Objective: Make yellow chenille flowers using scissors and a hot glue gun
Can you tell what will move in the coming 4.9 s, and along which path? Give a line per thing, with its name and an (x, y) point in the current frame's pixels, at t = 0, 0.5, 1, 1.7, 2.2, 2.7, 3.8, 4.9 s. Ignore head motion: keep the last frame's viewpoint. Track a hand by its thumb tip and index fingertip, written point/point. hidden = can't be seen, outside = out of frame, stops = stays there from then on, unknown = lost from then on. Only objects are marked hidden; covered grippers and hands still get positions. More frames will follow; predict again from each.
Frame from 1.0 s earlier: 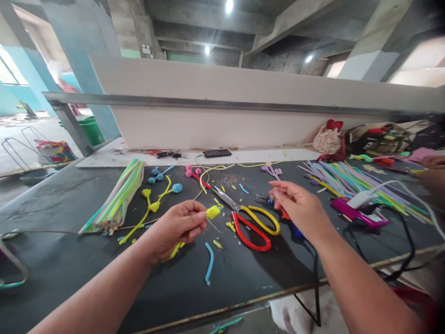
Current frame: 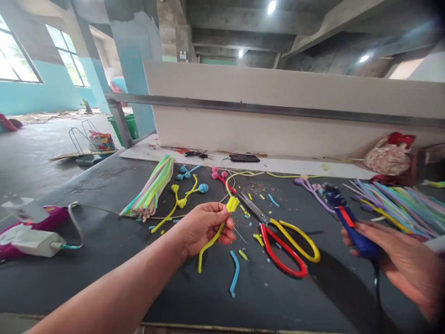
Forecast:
yellow chenille flower with stem: (232, 205) (230, 203) (228, 201) (229, 203) (230, 203) (234, 209) (233, 209) (246, 229)
blue hot glue gun: (351, 225) (301, 225) (290, 226) (288, 226) (287, 219) (285, 222) (345, 233) (348, 244)
left hand: (232, 212)/(228, 218) (233, 206)/(227, 214) (231, 204)/(225, 212) (230, 207)/(227, 215) (231, 210)/(229, 217) (234, 214)/(230, 222) (234, 217)/(227, 224) (251, 231)/(241, 240)
right hand: (353, 225)/(352, 227) (289, 244)/(278, 227) (278, 244)/(269, 227) (277, 242)/(270, 227) (280, 233)/(271, 233) (284, 230)/(275, 236) (337, 227)/(349, 242) (258, 224)/(252, 222)

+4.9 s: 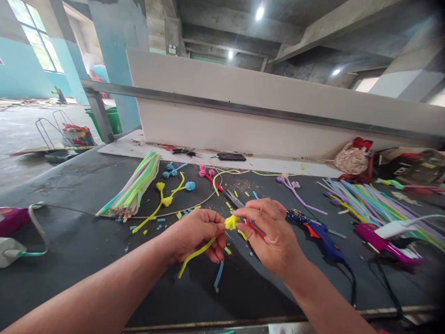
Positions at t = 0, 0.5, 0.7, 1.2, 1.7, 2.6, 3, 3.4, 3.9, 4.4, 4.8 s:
yellow chenille flower with stem: (230, 224) (227, 221) (228, 221) (228, 219) (228, 221) (223, 216) (227, 221) (230, 214) (231, 212) (242, 214) (236, 212)
left hand: (235, 226)/(225, 235) (227, 225)/(225, 230) (228, 224)/(224, 231) (228, 222)/(223, 228) (227, 225)/(223, 230) (226, 222)/(221, 227) (215, 228)/(219, 225) (226, 220)/(222, 226) (229, 219)/(227, 233) (227, 248)/(228, 240) (218, 206)/(214, 212)
right hand: (242, 219)/(236, 216) (240, 218)/(235, 217) (240, 219)/(236, 222) (238, 217)/(239, 221) (241, 216)/(247, 206) (262, 202)/(259, 216) (278, 198)/(278, 215) (241, 220)/(242, 220) (228, 227)/(226, 223) (237, 222)/(237, 227) (238, 220)/(240, 230)

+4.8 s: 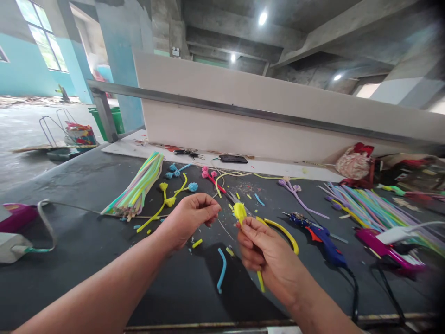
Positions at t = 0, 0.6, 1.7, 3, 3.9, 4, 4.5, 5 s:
yellow chenille flower with stem: (240, 213) (230, 220) (233, 217) (229, 226) (237, 216) (244, 213) (237, 217) (255, 204)
left hand: (222, 207)/(218, 213) (226, 226)/(229, 210) (221, 230)/(228, 201) (222, 225)/(227, 223) (221, 208)/(230, 197) (217, 204)/(227, 198) (233, 226)/(234, 232) (206, 196)/(206, 195)
right hand: (242, 222)/(244, 232) (234, 227)/(243, 238) (242, 225)/(243, 232) (243, 235)/(239, 235) (247, 220)/(248, 229) (246, 219)/(249, 230) (234, 226)/(235, 239) (251, 212)/(251, 222)

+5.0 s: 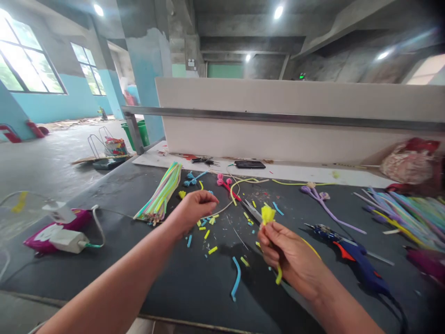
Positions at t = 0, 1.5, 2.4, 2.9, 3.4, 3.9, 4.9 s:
yellow chenille flower with stem: (268, 216) (248, 224) (242, 229) stops
left hand: (219, 206)/(219, 205) (233, 219)/(227, 216) (239, 222)/(235, 224) (237, 222)/(234, 223) (234, 221)/(234, 221) (234, 222)/(236, 221) (230, 214)/(234, 208)
right hand: (263, 224)/(264, 235) (251, 231)/(252, 244) (245, 236)/(246, 248) stops

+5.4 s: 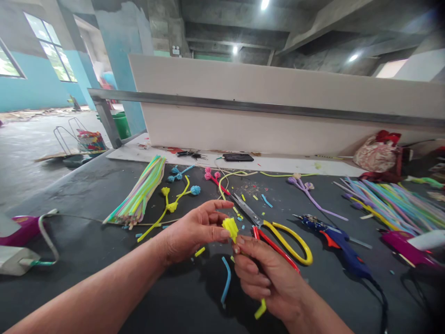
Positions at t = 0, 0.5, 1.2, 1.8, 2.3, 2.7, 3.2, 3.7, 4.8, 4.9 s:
yellow chenille flower with stem: (231, 228) (229, 229) (233, 227) (252, 215) (246, 223) (243, 223) (231, 230) stops
tiny yellow chenille snippet: hidden hidden hidden hidden (219, 230) (222, 221) hidden hidden hidden hidden
left hand: (231, 235)/(234, 206) (233, 232)/(234, 209) (224, 215)/(226, 198) (199, 243)/(199, 244) (219, 233)/(220, 232) (222, 225)/(225, 223) (225, 228)/(221, 229) (226, 230)/(222, 231) stops
right hand: (238, 239)/(239, 251) (233, 239)/(236, 252) (238, 239)/(240, 250) (255, 227)/(250, 232) (244, 236)/(248, 246) (240, 237)/(243, 244) (231, 241)/(234, 253) (231, 244)/(237, 255) stops

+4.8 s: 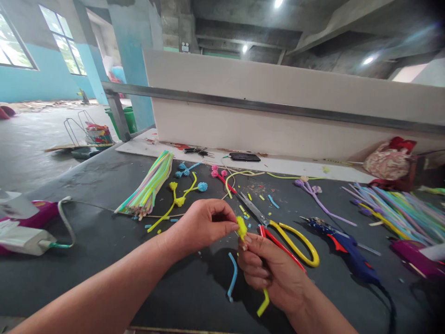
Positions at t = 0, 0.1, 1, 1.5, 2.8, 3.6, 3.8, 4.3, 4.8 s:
yellow chenille flower with stem: (242, 228) (241, 228) (245, 223) (248, 223) (255, 233) (253, 240) (253, 239) (247, 240) (236, 244)
left hand: (237, 228)/(234, 227) (236, 228)/(234, 229) (237, 224)/(231, 228) (241, 226)/(234, 228) (253, 241)/(250, 252) (251, 245)/(247, 247) (251, 242)/(246, 243) (250, 250)/(248, 242) (240, 244)/(242, 250)
right hand: (244, 237)/(248, 249) (243, 240)/(248, 251) (246, 229)/(252, 245) (248, 228)/(252, 243) (263, 239)/(259, 214) (256, 237)/(258, 238) (256, 234)/(257, 234) (249, 233)/(254, 234) (246, 232)/(249, 235)

